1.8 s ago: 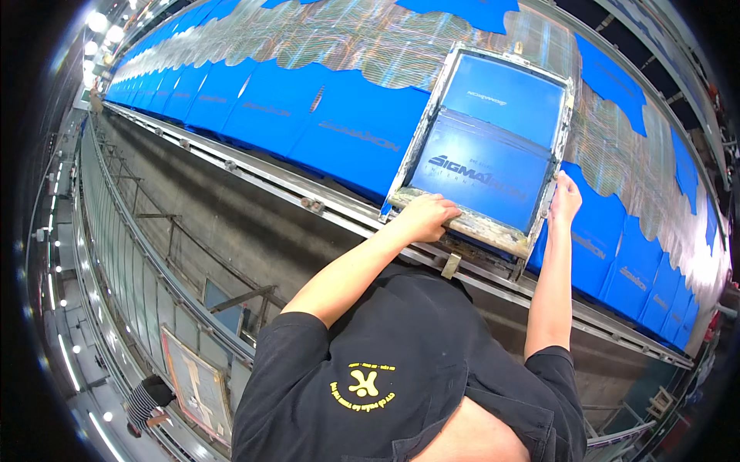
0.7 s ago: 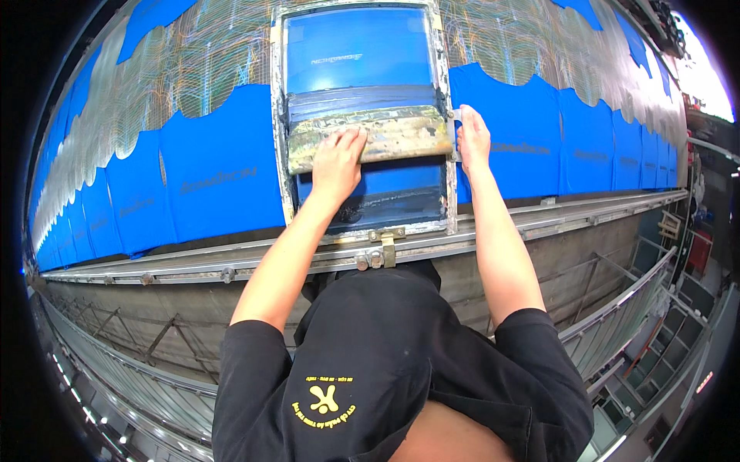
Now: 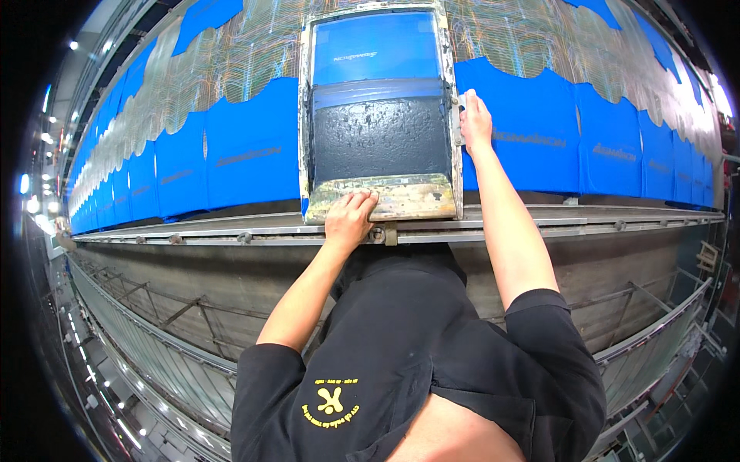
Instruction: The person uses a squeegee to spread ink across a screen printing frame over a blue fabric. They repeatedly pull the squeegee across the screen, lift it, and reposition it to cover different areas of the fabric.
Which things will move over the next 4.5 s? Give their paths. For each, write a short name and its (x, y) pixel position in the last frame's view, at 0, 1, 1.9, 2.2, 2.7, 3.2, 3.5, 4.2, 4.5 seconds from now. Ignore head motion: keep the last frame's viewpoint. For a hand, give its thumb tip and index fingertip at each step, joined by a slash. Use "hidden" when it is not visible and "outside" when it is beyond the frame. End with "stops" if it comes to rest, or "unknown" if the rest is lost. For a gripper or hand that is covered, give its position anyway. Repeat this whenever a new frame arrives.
paint-stained wooden squeegee: (382, 200) (377, 91) (382, 180) (380, 181) (382, 93) (383, 155) (381, 183) (382, 92) (381, 114)
left hand: (368, 214)/(374, 194) (329, 110)/(317, 103) (328, 191)/(323, 176) (333, 191)/(321, 182) (339, 108)/(323, 104) (337, 171)/(325, 161) (332, 197)/(324, 181) (336, 106)/(324, 102) (337, 128)/(327, 120)
right hand: (470, 91)/(461, 96) (441, 91)/(460, 72) (446, 182)/(441, 172) (439, 182)/(440, 174) (429, 99)/(442, 91) (444, 155)/(445, 149) (438, 187)/(439, 176) (429, 100)/(442, 91) (434, 115)/(439, 107)

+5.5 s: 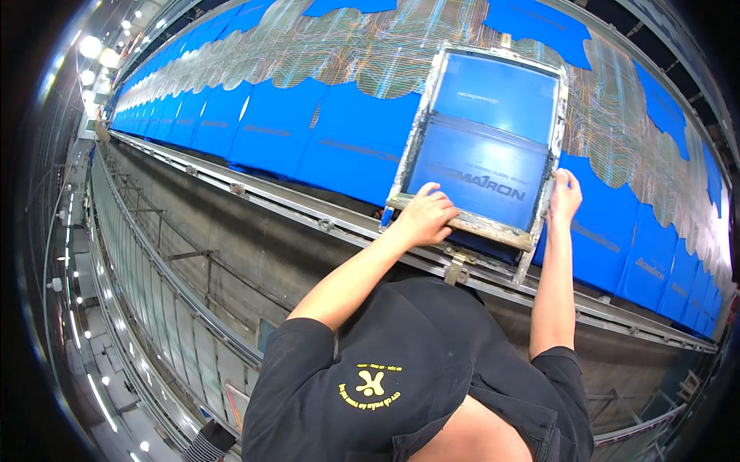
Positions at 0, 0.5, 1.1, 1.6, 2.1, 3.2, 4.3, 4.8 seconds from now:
metal screen printing frame: (484, 144) (386, 121) (383, 124) (383, 119) (385, 124) (375, 118) stops
paint-stained wooden squeegee: (460, 222) (353, 175) (376, 127) (350, 189) (381, 111) (366, 159) (385, 105) (358, 181)
left hand: (444, 227)/(456, 212) (336, 178)/(345, 168) (365, 128)/(370, 117) (336, 193)/(347, 182) (375, 119)/(375, 110) (324, 159)/(326, 147) (352, 108)/(341, 101) (320, 185)/(319, 172)
right hand: (558, 170)/(562, 168) (462, 143)/(464, 142) (460, 143)/(461, 143) (454, 133)/(458, 134) (460, 144)/(464, 146) (407, 177)/(410, 169) (413, 119)/(432, 118) (402, 198)/(401, 195)

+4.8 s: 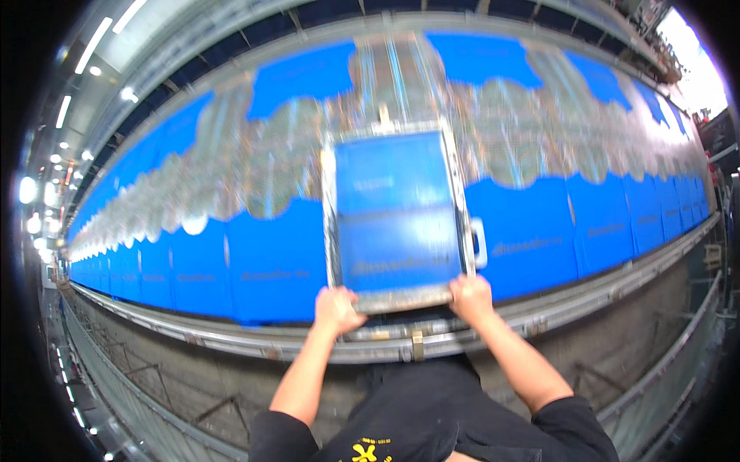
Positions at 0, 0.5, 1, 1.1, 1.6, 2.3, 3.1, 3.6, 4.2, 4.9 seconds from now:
metal screen printing frame: (395, 222) (395, 222) (395, 222) (395, 222) (395, 222) (341, 233) (288, 245) (288, 243) (283, 241) (278, 245)
paint-stained wooden squeegee: (402, 299) (406, 267) (403, 218) (400, 222) (403, 304) (345, 314) (274, 251) (281, 263) (285, 315) (296, 322)
left hand: (360, 319)/(350, 305) (361, 285)/(347, 277) (367, 235)/(347, 229) (367, 238)/(347, 233) (368, 317)/(354, 303) (337, 329)/(339, 313) (270, 259)/(268, 251) (279, 275)/(274, 263) (275, 327)/(274, 315) (272, 338)/(277, 319)
right hand: (454, 295)/(454, 293) (454, 269)/(462, 263) (439, 223)/(456, 213) (438, 225)/(453, 215) (447, 299)/(458, 283) (424, 226)/(431, 215) (357, 239)/(364, 234) (351, 237)/(361, 231) (338, 236)/(353, 228) (329, 232)/(343, 225)

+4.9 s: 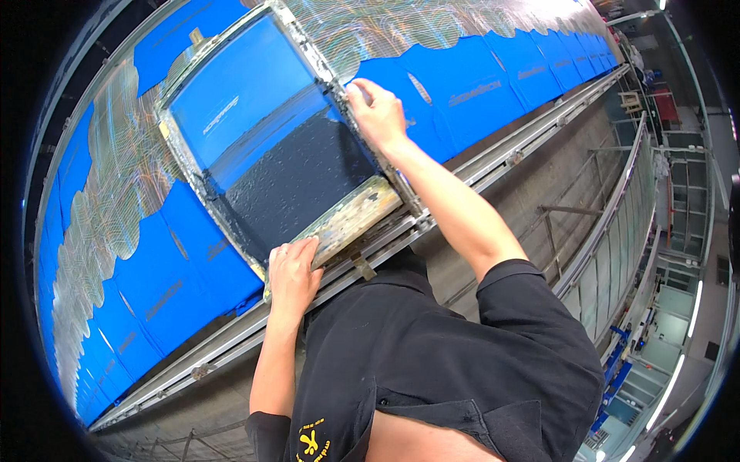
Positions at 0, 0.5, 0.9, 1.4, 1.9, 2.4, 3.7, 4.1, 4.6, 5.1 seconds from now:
metal screen printing frame: (275, 144) (276, 150) (273, 156) (275, 159) (268, 161) (268, 161) (268, 161) (268, 161) (268, 161) (274, 154)
paint-stained wooden squeegee: (338, 229) (328, 226) (318, 235) (271, 153) (270, 151) (275, 158) (272, 149) (276, 157) (315, 229) (317, 232)
left hand: (317, 271)/(315, 240) (321, 254)/(320, 228) (307, 257)/(306, 234) (259, 168)/(260, 155) (241, 184)/(225, 182) (249, 192)/(230, 195) (248, 182)/(226, 191) (253, 190)/(232, 196) (292, 264)/(270, 257) (312, 254)/(310, 231)
right hand: (349, 88)/(354, 82) (356, 95)/(360, 90) (342, 110)/(346, 102) (352, 111)/(352, 110) (312, 131)/(318, 110) (315, 144)/(324, 128) (314, 133)/(323, 118) (319, 138)/(325, 125) (360, 213)/(357, 193) (340, 105)/(343, 102)

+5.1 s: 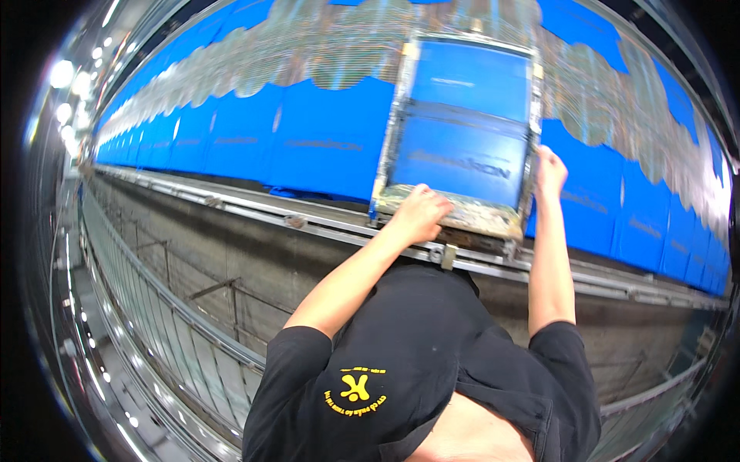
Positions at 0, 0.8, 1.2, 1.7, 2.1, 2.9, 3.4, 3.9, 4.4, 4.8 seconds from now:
metal screen printing frame: (465, 133) (344, 119) (344, 123) (343, 120) (339, 113) (447, 127) (409, 116) stops
paint-stained wooden squeegee: (451, 213) (317, 157) (334, 111) (333, 140) (322, 188) (425, 206) (374, 191) (371, 200) (365, 211) (379, 202)
left hand: (432, 222)/(447, 207) (305, 166)/(312, 153) (327, 117)/(330, 110) (318, 153)/(327, 139) (295, 200)/(308, 184) (391, 211)/(411, 195) (333, 200)/(350, 184) (332, 203)/(352, 187) (324, 208)/(348, 191) (342, 207)/(364, 191)
right hand: (537, 146)/(539, 146) (421, 125)/(425, 124) (420, 127)/(426, 128) (419, 124)/(422, 123) (401, 113)/(408, 116) (524, 132)/(532, 136) (458, 119)/(467, 120) (481, 173)/(489, 166) (502, 232)/(499, 238) (459, 205)/(475, 194)

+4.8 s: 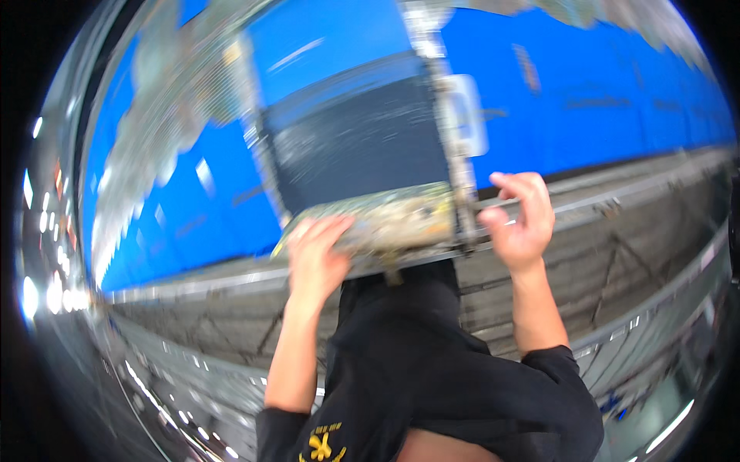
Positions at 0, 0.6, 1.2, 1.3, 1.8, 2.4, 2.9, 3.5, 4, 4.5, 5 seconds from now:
paint-stained wooden squeegee: (370, 225) (380, 206) (390, 211) (389, 210) (394, 217) (392, 217) (393, 218) (392, 216) (387, 209) (378, 203) (373, 213)
left hand: (333, 256)/(346, 225) (241, 286)/(230, 262) (246, 288)/(253, 298) (242, 293)/(243, 294) (255, 220)/(238, 193) (257, 216)/(244, 197) (255, 221)/(248, 208) (261, 223)/(251, 204) (269, 251)/(260, 236) (265, 210)/(246, 189) (258, 217)/(237, 200)
right hand: (478, 205)/(493, 180) (423, 222)/(416, 200) (434, 234)/(423, 210) (434, 236)/(422, 212) (437, 243)/(423, 215) (434, 243)/(420, 215) (434, 243)/(423, 214) (432, 241)/(422, 214) (431, 231)/(421, 208) (418, 219)/(411, 197) (409, 224)/(400, 202)

